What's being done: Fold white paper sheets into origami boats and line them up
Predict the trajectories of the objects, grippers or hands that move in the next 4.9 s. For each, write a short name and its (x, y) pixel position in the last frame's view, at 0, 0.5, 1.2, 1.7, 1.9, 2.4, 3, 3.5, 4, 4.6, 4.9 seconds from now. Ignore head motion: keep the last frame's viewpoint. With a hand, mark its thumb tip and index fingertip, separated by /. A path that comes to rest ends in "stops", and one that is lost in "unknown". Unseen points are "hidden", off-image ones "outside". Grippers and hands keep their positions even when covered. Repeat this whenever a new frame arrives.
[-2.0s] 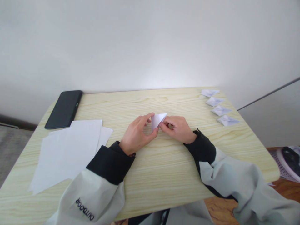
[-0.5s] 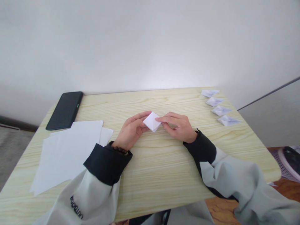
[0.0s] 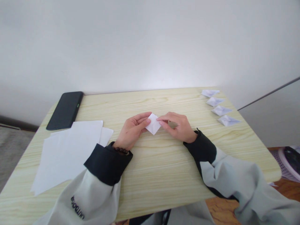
folded white origami paper: (153, 124) (156, 124) (159, 123) (160, 121) (159, 120) (159, 122) (157, 128) (155, 130) (155, 131) (154, 125) (156, 128)
left hand: (152, 120)/(152, 114) (155, 122)/(155, 117) (155, 124)/(157, 121) (155, 124)/(158, 120) (154, 121)/(156, 118) (154, 122)/(157, 122) (156, 123)/(158, 122) (155, 123)/(157, 124) (155, 122)/(155, 123) (159, 128)/(154, 133) (161, 130)/(155, 136)
right hand: (162, 123)/(158, 121) (161, 121)/(163, 126) (165, 119)/(168, 125) (167, 117)/(169, 123) (167, 117)/(168, 122) (165, 119)/(167, 125) (162, 123)/(164, 129) (160, 126)/(163, 131) (159, 127)/(163, 132) (161, 122)/(164, 129) (160, 122)/(162, 128)

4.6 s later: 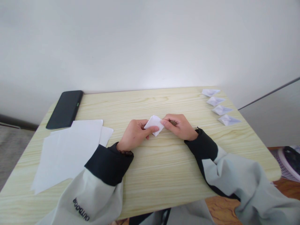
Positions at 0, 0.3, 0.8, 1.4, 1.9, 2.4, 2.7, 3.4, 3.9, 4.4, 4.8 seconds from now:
folded white origami paper: (154, 125) (156, 127) (157, 124) (157, 125) (158, 125) (160, 130) (159, 129) (155, 125) (155, 129) (154, 124) (155, 122)
left hand: (160, 127)/(155, 133) (162, 130)/(156, 135) (162, 133)/(157, 137) (162, 130)/(159, 136) (156, 123)/(154, 136) (161, 131)/(156, 141) (159, 126)/(157, 139) (155, 120)/(153, 131) (155, 121)/(156, 122) (158, 126)/(155, 132) (153, 119)/(151, 133)
right hand: (162, 122)/(165, 129) (161, 122)/(162, 128) (162, 120)/(164, 126) (161, 120)/(162, 126) (162, 120)/(163, 125) (162, 121)/(162, 126) (161, 120)/(161, 124) (160, 122)/(162, 128) (159, 124)/(162, 129) (160, 121)/(164, 128) (161, 119)/(165, 128)

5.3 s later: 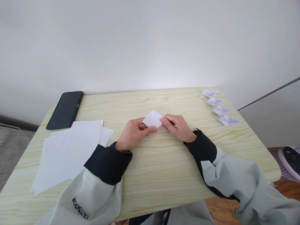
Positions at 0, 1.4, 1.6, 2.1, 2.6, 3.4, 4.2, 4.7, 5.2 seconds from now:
folded white origami paper: (153, 120) (155, 125) (155, 126) (156, 127) (156, 127) (155, 127) (156, 128) (156, 128) (155, 126)
left hand: (159, 128)/(155, 127) (154, 131)/(153, 125) (152, 128)/(151, 128) (151, 124)/(150, 127) (150, 124)/(148, 126) (150, 124)/(151, 121) (151, 124)/(155, 122) (150, 124)/(151, 117) (152, 125)/(153, 120)
right hand: (161, 120)/(163, 128) (161, 127)/(159, 127) (160, 126)/(159, 127) (160, 123)/(163, 126) (159, 121)/(164, 126) (158, 121)/(162, 123) (161, 124)/(164, 121) (162, 123)/(161, 119) (157, 125)/(158, 119)

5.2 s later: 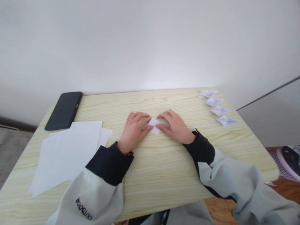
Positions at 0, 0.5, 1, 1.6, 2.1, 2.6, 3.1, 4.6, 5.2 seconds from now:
folded white origami paper: (155, 126) (155, 128) (154, 127) (156, 126) (154, 132) (154, 134) (156, 127) (155, 119) (155, 121)
left hand: (152, 126)/(152, 120) (155, 125)/(154, 127) (156, 126)/(156, 125) (154, 123)/(155, 123) (154, 124)/(155, 126) (156, 127)/(155, 130) (153, 124)/(153, 118) (152, 122)/(148, 116) (153, 124)/(150, 125)
right hand: (157, 126)/(158, 120) (157, 126)/(159, 126) (158, 125)/(161, 130) (161, 123)/(163, 129) (158, 128)/(160, 133) (158, 131)/(159, 133) (160, 123)/(161, 126) (159, 127)/(158, 119) (159, 126)/(158, 116)

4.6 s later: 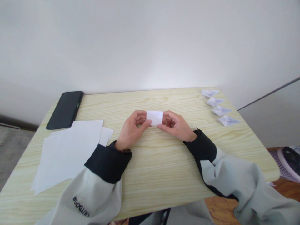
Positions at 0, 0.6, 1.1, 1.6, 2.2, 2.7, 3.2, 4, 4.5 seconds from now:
folded white origami paper: (155, 118) (155, 121) (154, 123) (154, 125) (154, 125) (153, 125) (153, 125) (155, 125) (157, 122)
left hand: (152, 121)/(148, 116) (152, 123)/(150, 124) (148, 123)/(152, 124) (152, 131)/(154, 129) (150, 125)/(151, 126) (150, 124)/(152, 122) (149, 124)/(152, 121) (149, 125)/(154, 124) (152, 124)/(154, 122)
right hand: (159, 127)/(158, 118) (159, 125)/(158, 115) (162, 122)/(158, 124) (159, 129)/(158, 129) (158, 123)/(159, 127) (156, 122)/(163, 127) (156, 123)/(163, 127) (159, 127)/(162, 125) (160, 125)/(156, 123)

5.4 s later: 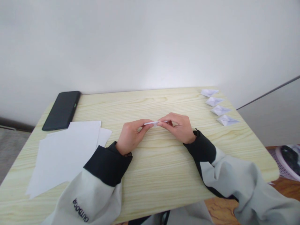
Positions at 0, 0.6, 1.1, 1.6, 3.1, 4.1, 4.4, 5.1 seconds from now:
left hand: (153, 125)/(154, 124) (155, 125)/(153, 122) (156, 127)/(154, 129) (154, 122)/(154, 128) (154, 120)/(154, 120) (156, 126)/(159, 117) (156, 126)/(158, 116) (153, 124)/(152, 114)
right hand: (158, 124)/(158, 125) (159, 122)/(161, 126) (159, 124)/(162, 130) (159, 125)/(161, 128) (157, 129)/(157, 126) (158, 128)/(158, 123) (158, 129)/(157, 124) (157, 124)/(158, 126)

